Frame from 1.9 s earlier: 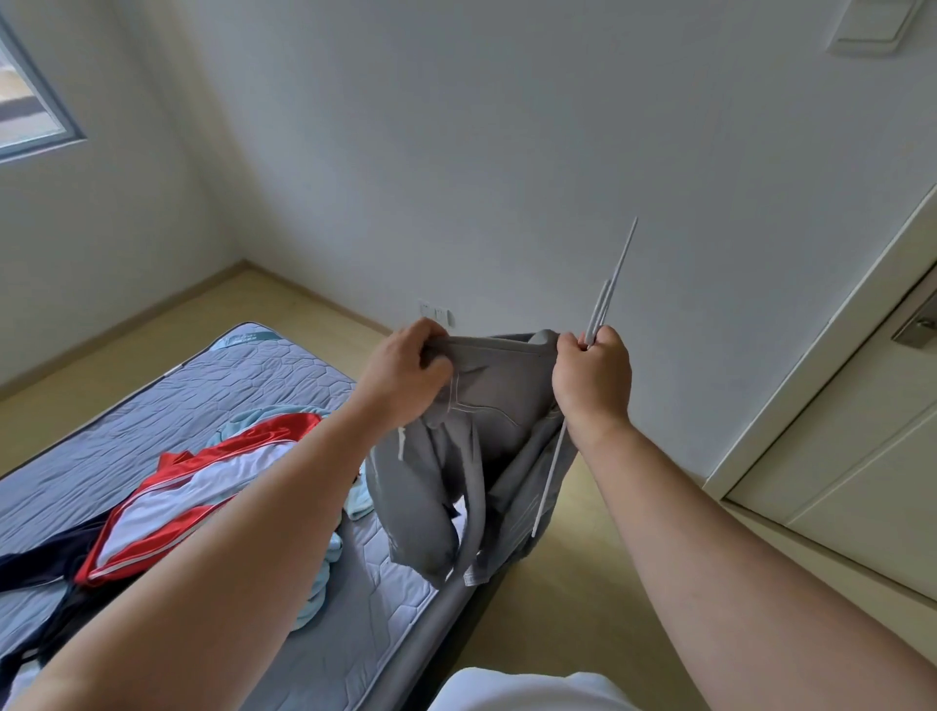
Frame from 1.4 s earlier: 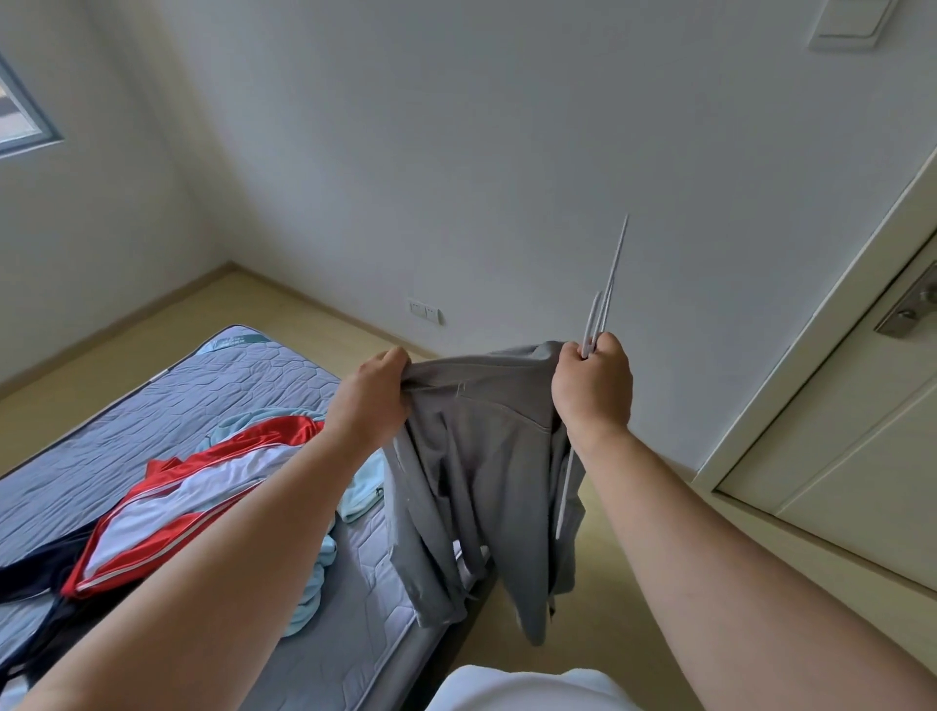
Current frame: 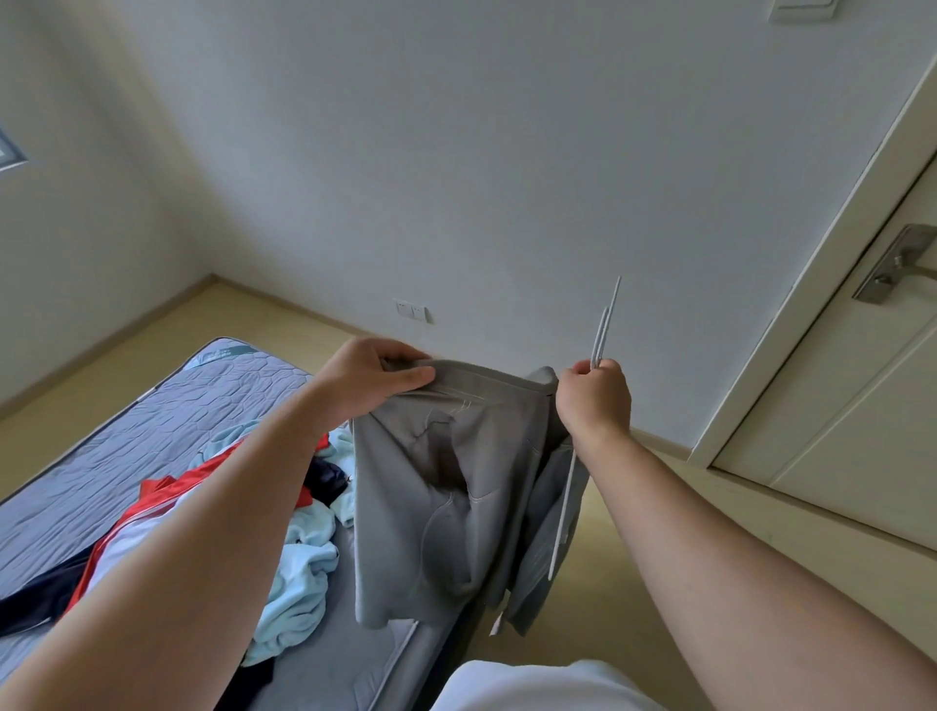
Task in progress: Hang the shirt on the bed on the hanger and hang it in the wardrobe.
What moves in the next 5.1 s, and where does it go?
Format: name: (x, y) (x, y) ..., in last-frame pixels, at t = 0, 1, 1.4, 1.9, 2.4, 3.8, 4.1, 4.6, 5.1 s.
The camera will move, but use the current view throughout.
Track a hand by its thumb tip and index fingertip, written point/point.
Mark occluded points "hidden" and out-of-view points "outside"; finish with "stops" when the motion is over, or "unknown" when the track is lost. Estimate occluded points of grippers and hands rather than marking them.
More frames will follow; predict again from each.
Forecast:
grey shirt: (461, 484) (501, 465) (490, 479) (486, 481) (485, 488) (425, 519) (413, 518) (443, 521) (475, 463)
white wire hanger: (589, 396) (596, 393) (591, 398) (582, 401) (558, 401) (461, 477) (463, 454) (479, 451) (523, 452)
left hand: (432, 373)/(432, 362) (440, 347)/(434, 355) (451, 376)/(443, 379) (432, 365)/(431, 375) (442, 350)/(439, 363) (336, 373)/(327, 380) (336, 380)/(323, 391) (431, 382)/(420, 392) (455, 406)/(454, 408)
right hand: (580, 368)/(578, 371) (582, 367)/(576, 377) (580, 376)/(570, 386) (567, 380)/(559, 391) (556, 352)/(533, 401) (460, 437)/(505, 473) (470, 423)/(487, 466) (481, 420)/(494, 458) (516, 381)/(507, 391)

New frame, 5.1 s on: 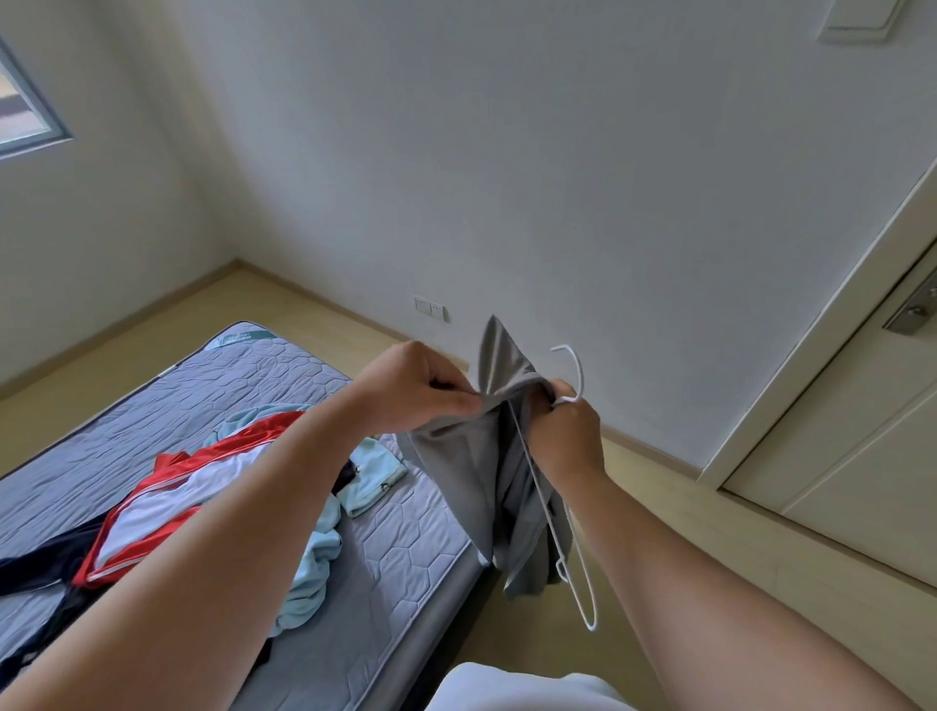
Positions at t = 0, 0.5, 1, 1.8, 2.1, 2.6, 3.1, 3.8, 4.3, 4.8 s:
grey shirt: (490, 462) (518, 474) (473, 479) (469, 468) (489, 469) (485, 462) (486, 467) (472, 453) (496, 447) (522, 420)
white wire hanger: (539, 454) (549, 438) (542, 426) (474, 388) (473, 386) (477, 382) (465, 382) (455, 352) (476, 342) (511, 319)
left hand: (476, 404)/(475, 405) (520, 392)/(528, 330) (538, 379)/(478, 376) (464, 350)/(407, 359) (464, 344)/(406, 355) (442, 362)/(412, 361) (414, 348)/(411, 361) (453, 314)/(403, 357) (479, 315)/(432, 364) (513, 309)/(458, 339)
right hand: (537, 384)/(527, 393) (539, 363)/(540, 379) (549, 418)/(546, 411) (548, 414)/(560, 385) (609, 413)/(610, 380) (632, 412)/(624, 395) (636, 415)/(622, 396) (616, 401)/(619, 380) (546, 370)/(582, 382) (561, 332)/(573, 354)

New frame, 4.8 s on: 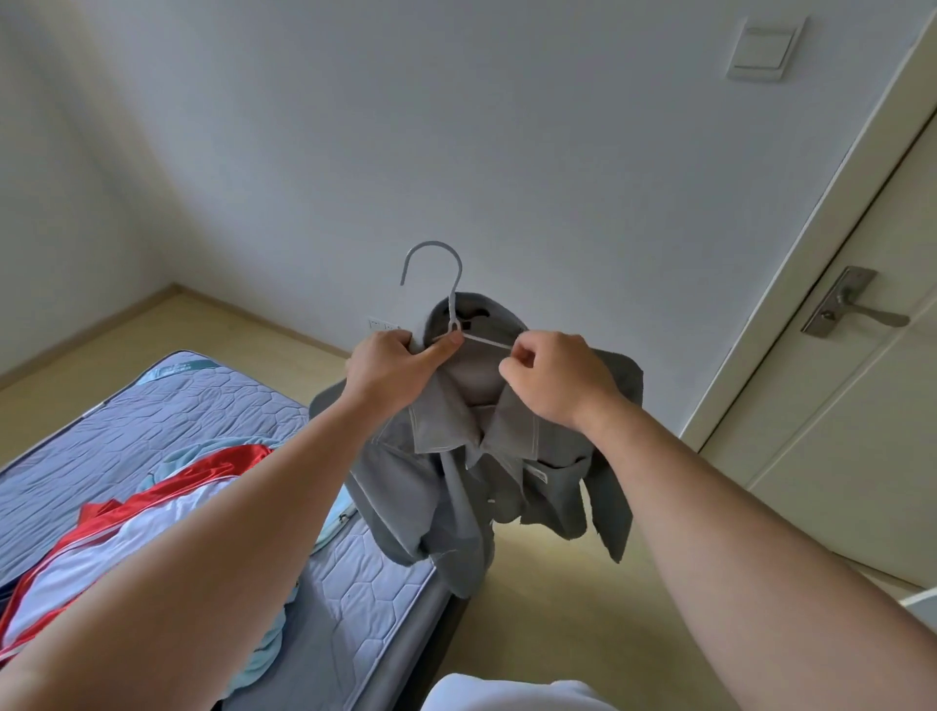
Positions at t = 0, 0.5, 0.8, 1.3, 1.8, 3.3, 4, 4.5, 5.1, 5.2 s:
grey shirt: (476, 447) (495, 458) (533, 460) (763, 520) outside outside hidden outside outside outside
white wire hanger: (460, 344) (510, 328) (568, 317) (911, 416) outside hidden hidden hidden hidden hidden
left hand: (461, 334)/(407, 367) (507, 321)/(446, 346) (567, 310)/(507, 330) (835, 426)/(805, 402) outside unknown
right hand: (509, 356)/(523, 377) (562, 343)/(566, 319) (607, 367)/(601, 318) outside outside unknown

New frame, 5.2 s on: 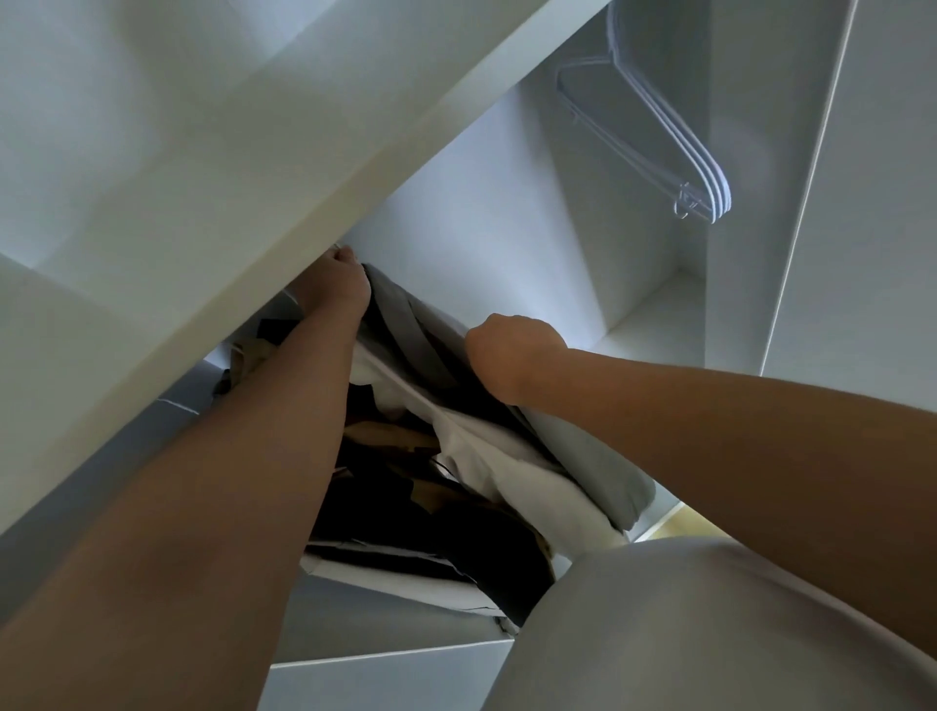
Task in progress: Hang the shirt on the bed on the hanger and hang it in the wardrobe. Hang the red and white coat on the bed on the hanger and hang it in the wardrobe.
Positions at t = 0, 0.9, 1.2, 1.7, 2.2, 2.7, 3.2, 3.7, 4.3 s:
grey shirt: (505, 403) (584, 431) (584, 431) (584, 431) (584, 431) (584, 431) (584, 431) hidden hidden
white wire hanger: hidden hidden (655, 121) (639, 104) (615, 107) (664, 243) outside hidden hidden
left hand: (337, 246)/(342, 263) (663, 146)/(675, 159) (673, 123)/(679, 146) (662, 120)/(665, 133) (656, 124)/(666, 135) (761, 247)/(747, 238) (874, 360)/outside unknown
right hand: (507, 356)/(500, 368) (755, 227)/(740, 264) (776, 211)/(765, 253) (789, 188)/(779, 233) (773, 210)/(788, 185) (865, 376)/(830, 362) outside unknown

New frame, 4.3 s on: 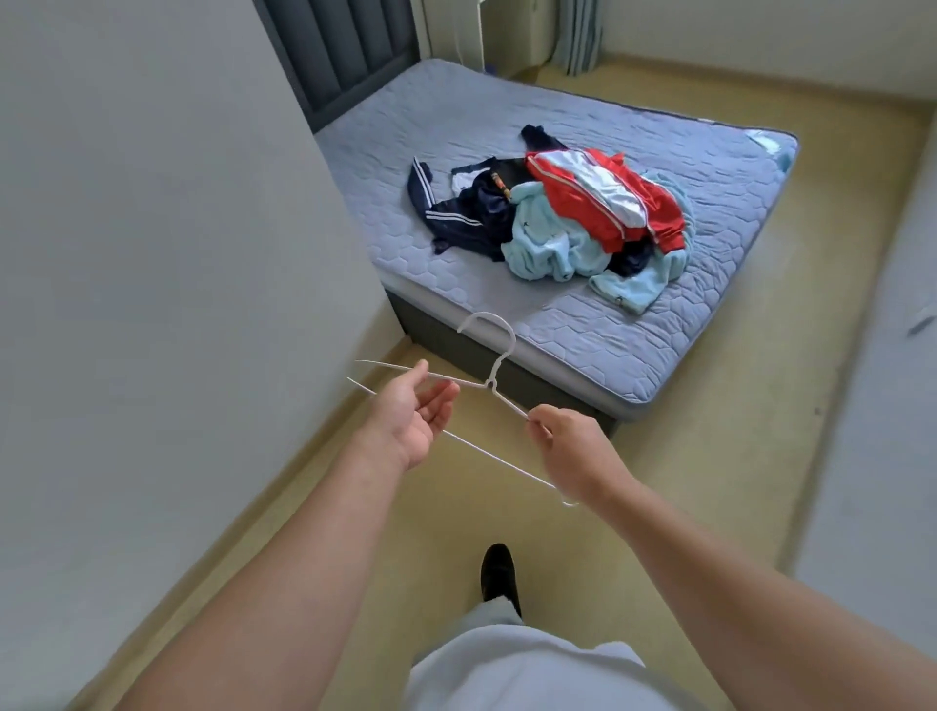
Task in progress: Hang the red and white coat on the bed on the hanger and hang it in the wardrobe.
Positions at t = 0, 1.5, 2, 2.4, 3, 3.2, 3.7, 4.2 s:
white wire hanger: (476, 410) (782, 123) (715, 109) (682, 148) (677, 149) (675, 144) (679, 102) (706, 78)
red and white jacket: (608, 195) (608, 195) (608, 195) (608, 195) (588, 187) (600, 170) (625, 129) (656, 119)
left hand: (431, 365)/(435, 376) (675, 149)/(678, 148) (626, 179)/(613, 182) (603, 186)/(596, 186) (594, 198)/(573, 201) (585, 178)/(585, 179) (620, 130)/(620, 127) (655, 68)/(644, 74)
right hand: (539, 427)/(529, 437) (787, 119)/(792, 125) (720, 108)/(724, 114) (685, 144)/(687, 151) (677, 142)/(678, 151) (675, 136)/(675, 143) (672, 88)/(667, 96) (691, 73)/(697, 73)

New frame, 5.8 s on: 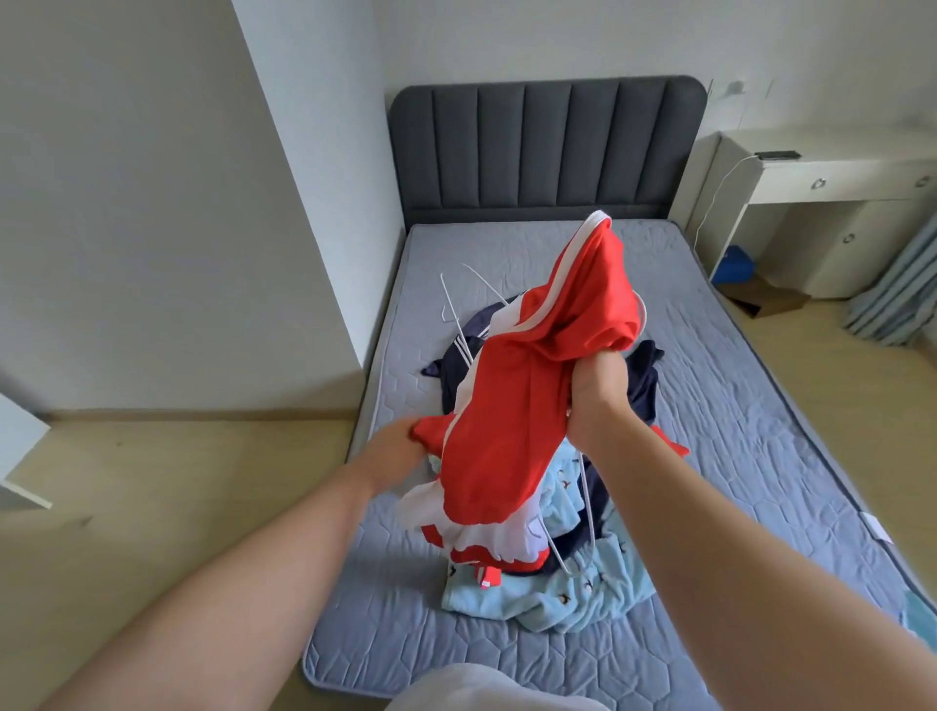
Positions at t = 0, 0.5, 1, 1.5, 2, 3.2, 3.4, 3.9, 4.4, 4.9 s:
white wire hanger: (564, 432) (593, 420) (555, 376) (510, 348) (525, 325) (516, 335) (517, 331) (457, 338) (465, 377) (478, 375)
red and white jacket: (520, 410) (515, 434) (439, 491) (447, 502) (512, 477) (460, 518) (463, 508) (454, 494) (425, 470) (454, 453)
left hand: (428, 450)/(438, 444) (422, 415)/(427, 389) (461, 371)/(474, 341) (425, 383)/(453, 354) (445, 403)/(478, 364) (466, 371)/(461, 394) (447, 388)/(448, 397) (398, 382)/(418, 369) (344, 372)/(387, 347) (333, 372)/(361, 372)
right hand: (573, 340)/(556, 344) (582, 347)/(578, 360) (505, 416)/(510, 387) (525, 401)/(498, 388) (557, 371)/(519, 344) (597, 302)/(558, 324) (580, 318)/(584, 342) (517, 306)/(542, 342) (514, 335)/(530, 375) (531, 321)/(552, 359)

